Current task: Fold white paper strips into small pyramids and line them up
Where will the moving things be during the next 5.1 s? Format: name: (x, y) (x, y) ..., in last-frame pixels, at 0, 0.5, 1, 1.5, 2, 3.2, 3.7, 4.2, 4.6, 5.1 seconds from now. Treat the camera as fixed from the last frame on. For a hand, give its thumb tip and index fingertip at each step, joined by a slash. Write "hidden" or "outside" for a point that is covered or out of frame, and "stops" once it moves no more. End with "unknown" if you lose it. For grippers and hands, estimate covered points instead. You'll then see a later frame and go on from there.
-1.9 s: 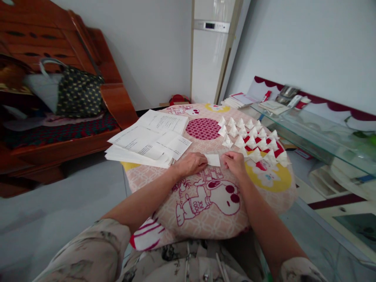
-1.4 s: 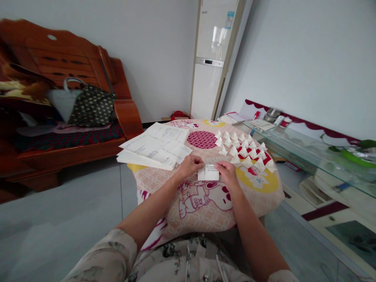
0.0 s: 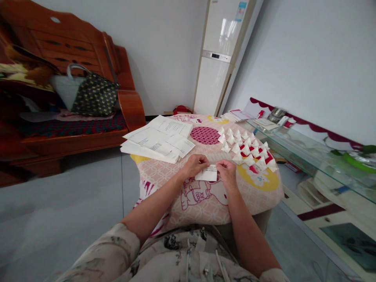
small white printed paper strip: (207, 173) (206, 171) (202, 170) (201, 169) (214, 161) (214, 163) (212, 163) (211, 162) stops
left hand: (208, 164)/(207, 167) (209, 162)/(208, 164) (206, 160)/(203, 162) (204, 157)/(201, 160) (207, 159)/(210, 153) (209, 160)/(210, 156) (208, 157)/(207, 158) (206, 155)/(204, 159) stops

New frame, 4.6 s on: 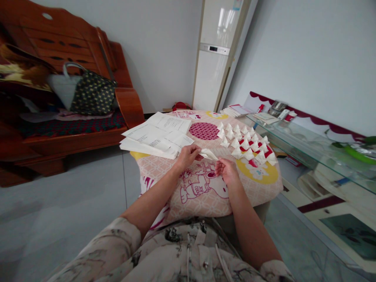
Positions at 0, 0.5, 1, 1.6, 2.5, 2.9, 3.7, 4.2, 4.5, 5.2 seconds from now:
left hand: (204, 149)/(201, 154) (202, 149)/(200, 153) (201, 147)/(197, 154) (203, 155)/(202, 150) (202, 155)/(201, 144) (207, 168)/(217, 160) (201, 158)/(205, 159) (198, 158)/(202, 159) (204, 155)/(203, 157) (203, 155)/(202, 156)
right hand: (219, 158)/(217, 164) (216, 157)/(217, 165) (210, 162)/(212, 162) (214, 159)/(214, 164) (215, 159)/(215, 164) (218, 158)/(219, 162) (216, 156)/(209, 155) (213, 166)/(206, 167) (213, 167)/(207, 168) (213, 167)/(207, 170)

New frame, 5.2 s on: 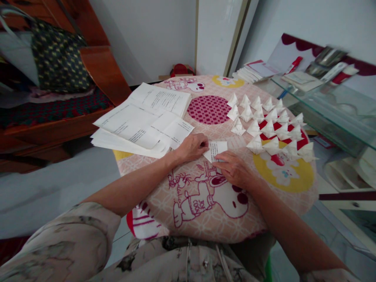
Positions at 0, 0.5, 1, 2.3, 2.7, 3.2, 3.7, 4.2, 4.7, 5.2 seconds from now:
left hand: (206, 148)/(206, 149) (206, 148)/(205, 148) (206, 148)/(204, 149) (206, 148)/(204, 148) (206, 147)/(204, 148) (205, 158)/(205, 160) (197, 156)/(195, 158) (202, 150)/(205, 152) stops
right hand: (220, 166)/(212, 168) (220, 166)/(212, 168) (220, 166)/(212, 170) (218, 164)/(209, 165) (215, 164)/(209, 166) (214, 164)/(208, 165) (214, 164)/(208, 164) (212, 164)/(208, 163) (210, 161)/(209, 165) (223, 164)/(215, 164)

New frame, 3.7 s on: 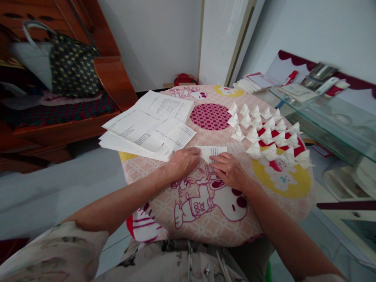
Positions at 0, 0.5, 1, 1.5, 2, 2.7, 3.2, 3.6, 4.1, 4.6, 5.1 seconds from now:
left hand: (198, 160)/(197, 162) (203, 155)/(206, 156) (202, 154)/(207, 156) (204, 156)/(208, 158) (205, 165)/(212, 165) (205, 171)/(212, 175) (205, 172)/(211, 175) (203, 173)/(209, 173) (203, 174)/(211, 171) (203, 174)/(216, 173) (203, 176)/(214, 176)
right hand: (215, 168)/(209, 168) (213, 168)/(208, 167) (211, 165)/(210, 169) (223, 168)/(216, 168) (222, 170)/(220, 174) (219, 160)/(221, 165) (218, 158)/(219, 161) stops

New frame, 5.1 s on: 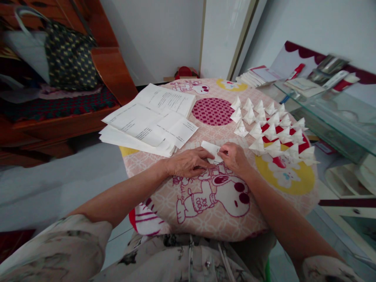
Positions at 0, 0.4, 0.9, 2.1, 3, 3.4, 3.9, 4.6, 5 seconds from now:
left hand: (205, 172)/(216, 172) (205, 172)/(216, 173) (205, 171)/(216, 172) (206, 171)/(216, 170) (210, 172)/(218, 165) (210, 173)/(217, 164) (210, 172)/(218, 164) (212, 170)/(218, 162) (213, 172)/(216, 156)
right hand: (219, 153)/(220, 156) (219, 152)/(220, 156) (222, 159)/(222, 162) (239, 149)/(235, 147) (226, 149)/(224, 153) (225, 151)/(221, 154) (222, 154)/(219, 159) (219, 158)/(215, 162) (219, 159)/(217, 165)

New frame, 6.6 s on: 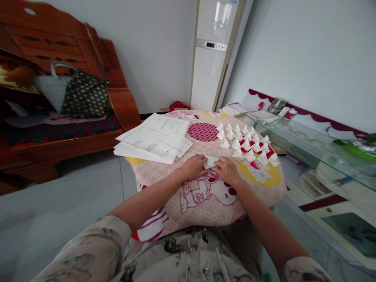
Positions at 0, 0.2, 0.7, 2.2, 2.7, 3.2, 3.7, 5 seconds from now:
small white printed paper strip: (210, 161) (210, 161) (210, 159) (210, 159) (214, 154) (208, 158) (208, 156) (208, 163)
left hand: (210, 172)/(206, 164) (211, 170)/(206, 164) (207, 161)/(206, 161) (204, 161)/(204, 161) (196, 150)/(196, 151) (203, 150)/(201, 155) (203, 154)/(202, 149) (198, 169)/(203, 170)
right hand: (213, 168)/(215, 167) (212, 168)/(214, 168) (214, 161)/(213, 165) (213, 163)/(222, 167) (219, 159)/(226, 165) (217, 161)/(213, 163) (222, 154)/(219, 153) (215, 170)/(211, 173)

